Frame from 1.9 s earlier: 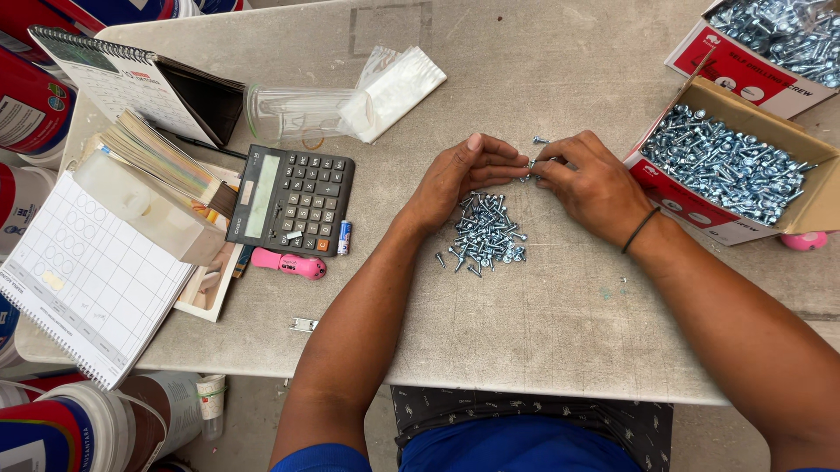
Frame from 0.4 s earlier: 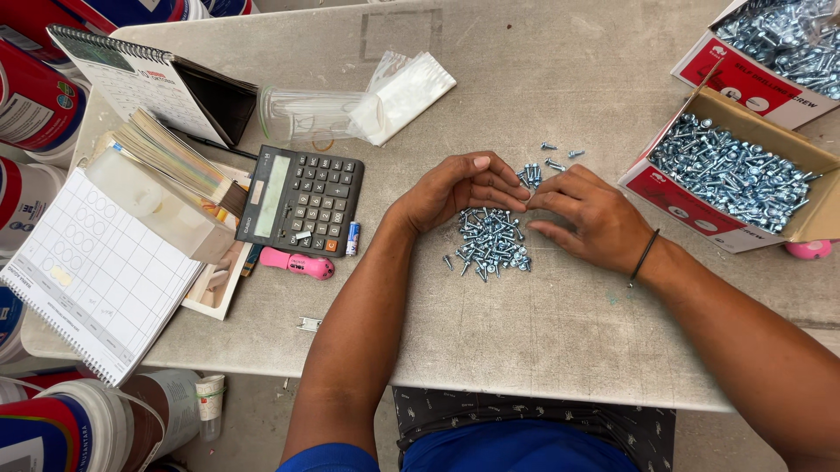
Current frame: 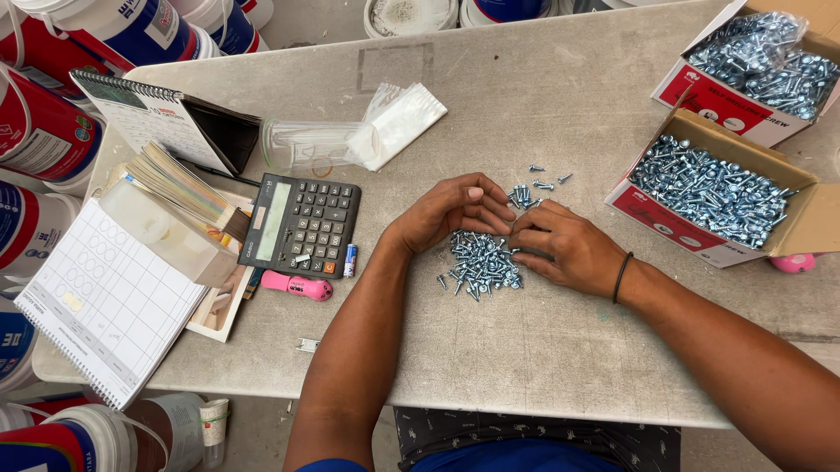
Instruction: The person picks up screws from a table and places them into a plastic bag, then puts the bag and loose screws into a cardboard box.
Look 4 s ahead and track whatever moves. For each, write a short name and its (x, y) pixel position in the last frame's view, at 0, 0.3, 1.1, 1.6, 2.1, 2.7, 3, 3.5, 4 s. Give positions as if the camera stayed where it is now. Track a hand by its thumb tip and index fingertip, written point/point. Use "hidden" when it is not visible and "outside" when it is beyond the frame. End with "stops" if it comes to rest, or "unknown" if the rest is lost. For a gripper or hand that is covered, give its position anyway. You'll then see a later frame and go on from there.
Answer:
small silver screws: (512, 250) (533, 231) hidden hidden hidden hidden hidden hidden hidden
small silver screws: hidden hidden (505, 245) (527, 220) hidden hidden hidden hidden hidden
left hand: (480, 192)/(509, 200) (483, 197)/(510, 203) (477, 205)/(504, 211) (478, 209)/(503, 212) stops
right hand: (512, 257)/(509, 247) (525, 239)/(528, 230) (509, 247)/(507, 240) (532, 219)/(534, 213) (520, 239)/(516, 219) (535, 213)/(533, 205) (507, 250)/(504, 237) (526, 242)/(523, 227) (523, 288)/(523, 277)

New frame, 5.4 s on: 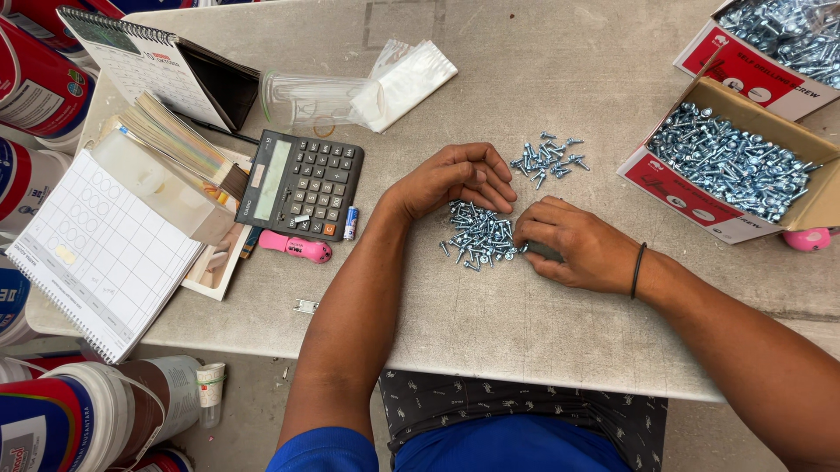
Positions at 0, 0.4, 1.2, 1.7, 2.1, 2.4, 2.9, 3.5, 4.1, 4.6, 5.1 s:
small silver screws: (518, 248) (547, 187) hidden hidden hidden hidden hidden hidden hidden hidden hidden
small silver screws: hidden hidden hidden hidden hidden hidden hidden hidden (503, 253) (514, 249) (539, 201)
right hand: (524, 255)/(515, 243) (549, 198)/(546, 183) (520, 235)/(508, 229) (521, 235)/(512, 231) (523, 238)/(513, 231) (527, 238)/(517, 229) (536, 214)/(531, 199) (538, 213)/(535, 203) (511, 262)/(506, 245) (511, 257)/(506, 250) (541, 202)/(543, 196)

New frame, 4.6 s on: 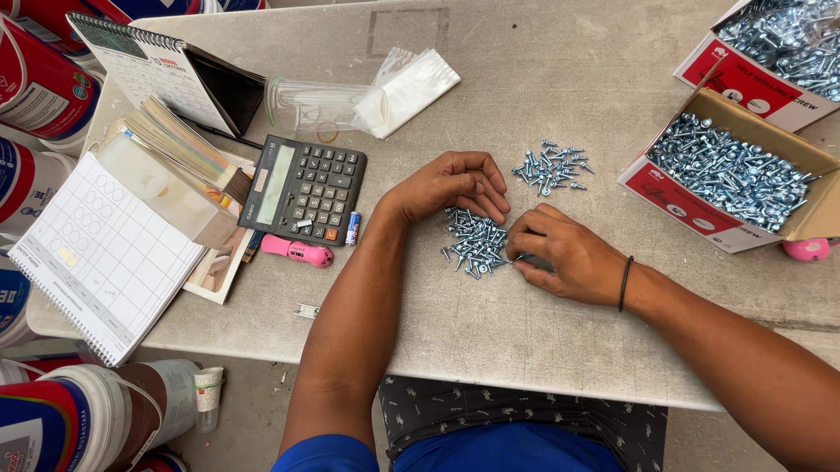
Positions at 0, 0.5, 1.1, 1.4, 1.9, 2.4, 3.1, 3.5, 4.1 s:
small silver screws: (514, 257) (540, 209) hidden hidden hidden hidden hidden hidden hidden
small silver screws: hidden hidden hidden hidden hidden (501, 241) (526, 226) hidden hidden
right hand: (512, 264)/(507, 258) (542, 210)/(544, 204) (507, 243)/(503, 238) (512, 240)/(510, 235) (552, 199)/(551, 188) (504, 245)/(498, 238) (527, 229)/(525, 221) (517, 233)/(512, 221) (512, 250)/(505, 245)

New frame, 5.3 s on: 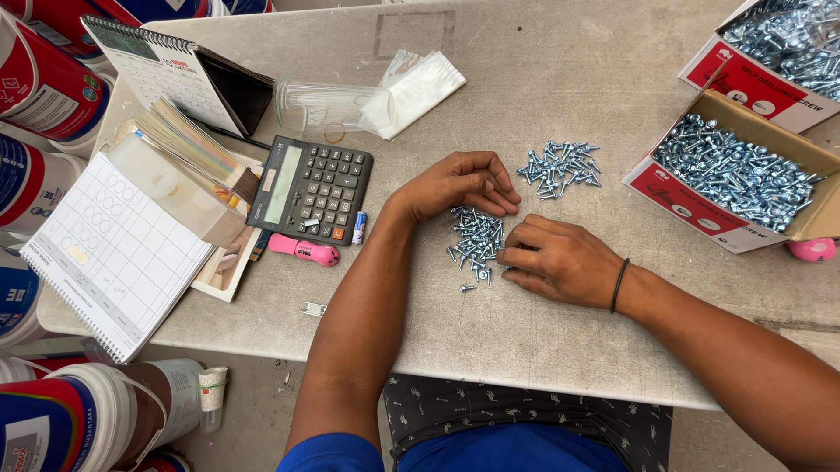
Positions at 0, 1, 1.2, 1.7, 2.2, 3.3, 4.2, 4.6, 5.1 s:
small silver screws: hidden hidden hidden hidden hidden hidden (486, 227) (502, 228) (524, 226)
left hand: (493, 191)/(514, 189) (495, 193)/(513, 194) (496, 195)/(514, 196) (492, 193)/(513, 192) (488, 185)/(513, 180) (495, 179)/(514, 179) (496, 159)/(516, 179) (494, 163)/(514, 179) (494, 168)/(514, 181)
right hand: (507, 271)/(507, 263) (504, 260)/(503, 255) (520, 246)/(517, 245) (531, 222)/(529, 214) (507, 243)/(505, 239) (496, 242)/(494, 231) (502, 231)/(487, 220) (507, 233)/(503, 227) (522, 229)/(524, 218)

